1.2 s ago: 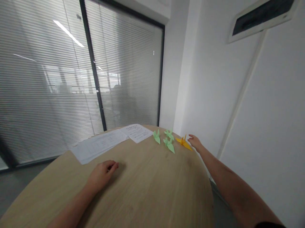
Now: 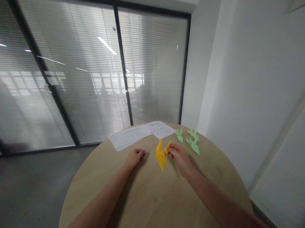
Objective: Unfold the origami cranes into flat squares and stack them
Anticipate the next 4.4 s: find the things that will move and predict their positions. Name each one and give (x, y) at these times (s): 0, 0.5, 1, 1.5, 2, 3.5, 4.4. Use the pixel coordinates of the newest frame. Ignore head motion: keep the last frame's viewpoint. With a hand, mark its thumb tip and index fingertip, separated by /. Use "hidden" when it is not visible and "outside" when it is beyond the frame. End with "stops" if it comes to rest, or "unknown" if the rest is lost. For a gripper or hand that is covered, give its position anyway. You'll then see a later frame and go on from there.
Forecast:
yellow origami paper: (162, 156) (163, 166) (165, 169) (164, 169) (162, 170) (160, 168) (154, 167)
left hand: (145, 151)/(144, 158) (152, 155)/(155, 154) (155, 162)/(160, 154) (154, 157)/(158, 155) (152, 159)/(158, 157) (158, 160)/(155, 163) (150, 158)/(151, 162)
right hand: (167, 149)/(166, 150) (166, 158)/(165, 159) (166, 159)/(165, 161) (166, 160)/(164, 160) (165, 161)/(163, 162) (163, 159)/(162, 158) (159, 164)/(158, 154)

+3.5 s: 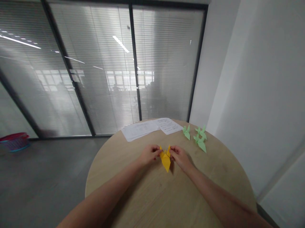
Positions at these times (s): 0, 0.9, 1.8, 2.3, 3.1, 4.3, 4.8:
left hand: (164, 150)/(161, 154) (157, 149)/(157, 153) (158, 148)/(158, 151) (158, 150)/(158, 154) (159, 152)/(160, 149) (162, 149)/(164, 148) (162, 152)/(164, 149)

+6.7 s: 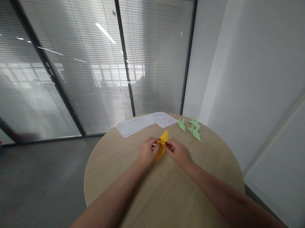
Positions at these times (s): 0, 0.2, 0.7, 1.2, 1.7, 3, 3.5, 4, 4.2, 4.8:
yellow origami paper: (163, 144) (162, 144) (158, 140) (156, 137) (161, 139) (163, 145) (158, 140) (159, 146) (160, 149) (166, 146)
left hand: (159, 143)/(162, 141) (157, 142)/(160, 142) (152, 137)/(152, 138) (149, 134)/(148, 135) (156, 141)/(158, 140) (158, 142)/(157, 135) (151, 137)/(150, 133) (153, 139)/(153, 137) (156, 141)/(155, 140) (163, 148)/(159, 149)
right hand: (164, 146)/(164, 146) (164, 145)/(165, 147) (165, 144)/(165, 144) (168, 141)/(169, 139) (164, 146)/(164, 143) (164, 146)/(164, 147) (164, 147)/(164, 147) (169, 140)/(162, 143) (162, 149)/(161, 150) (166, 143)/(169, 144)

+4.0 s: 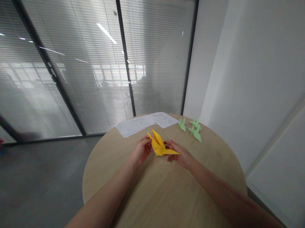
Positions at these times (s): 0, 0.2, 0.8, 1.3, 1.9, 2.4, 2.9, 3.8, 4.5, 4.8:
yellow origami paper: (159, 147) (160, 150) (166, 147) (165, 144) (164, 146) (165, 146) (164, 145) (164, 143) (158, 141) (157, 143)
left hand: (153, 140)/(153, 138) (156, 142)/(155, 140) (163, 149)/(159, 149) (163, 148)/(159, 148) (158, 147)/(162, 147) (161, 149)/(161, 146) (157, 147)/(160, 141) (159, 145)/(158, 143) (153, 141)/(152, 142) (153, 142)/(152, 140)
right hand: (169, 141)/(162, 144) (162, 150)/(161, 151) (166, 144)/(169, 145) (166, 145)/(166, 144) (165, 146)/(168, 146) (164, 148)/(164, 143) (163, 148)/(163, 144) (165, 146)/(164, 143) (165, 150)/(164, 146) (166, 152)/(165, 148)

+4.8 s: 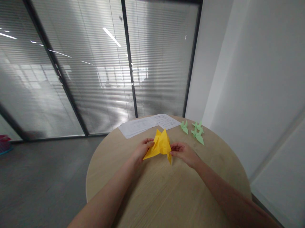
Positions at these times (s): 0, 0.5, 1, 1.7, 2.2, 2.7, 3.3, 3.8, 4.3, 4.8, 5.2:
yellow origami paper: (160, 144) (159, 144) (159, 143) (159, 144) (162, 151) (157, 147) (155, 144) (157, 142) (159, 143) (160, 153) (164, 155)
left hand: (156, 143)/(154, 142) (152, 142)/(151, 140) (150, 142)/(150, 139) (150, 141)/(150, 138) (158, 144)/(159, 147) (152, 140)/(151, 146) (148, 139)/(150, 141) (148, 138)/(149, 140) (148, 140)/(149, 142) (147, 148)/(146, 148) (156, 157)/(156, 153)
right hand: (169, 154)/(168, 149) (173, 148)/(172, 143) (176, 147)/(172, 146) (178, 147)/(175, 148) (176, 151)/(171, 153) (169, 155)/(168, 157) (173, 153)/(171, 155) (175, 151)/(172, 153) (179, 148)/(174, 150) (178, 155)/(174, 158) (170, 160)/(174, 160)

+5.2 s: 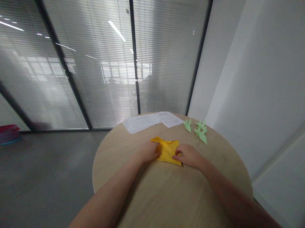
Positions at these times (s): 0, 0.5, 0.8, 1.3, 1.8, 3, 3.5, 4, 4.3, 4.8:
yellow origami paper: (167, 151) (165, 150) (166, 150) (165, 151) (166, 151) (167, 150) (135, 140) (128, 138) (124, 136) (121, 134)
left hand: (158, 153)/(159, 149) (162, 150)/(156, 148) (161, 147)/(158, 147) (165, 151)/(162, 143) (156, 145)/(152, 139) (156, 150)/(157, 146) (128, 132)/(125, 131) unknown
right hand: (172, 157)/(176, 156) (174, 155)/(173, 154) (173, 153)/(174, 152) (169, 151)/(167, 144) (174, 148)/(176, 141) (177, 147)/(181, 141) (179, 146)/(180, 140) (178, 148)/(178, 143) (178, 147)/(178, 142) (180, 144)/(180, 139)

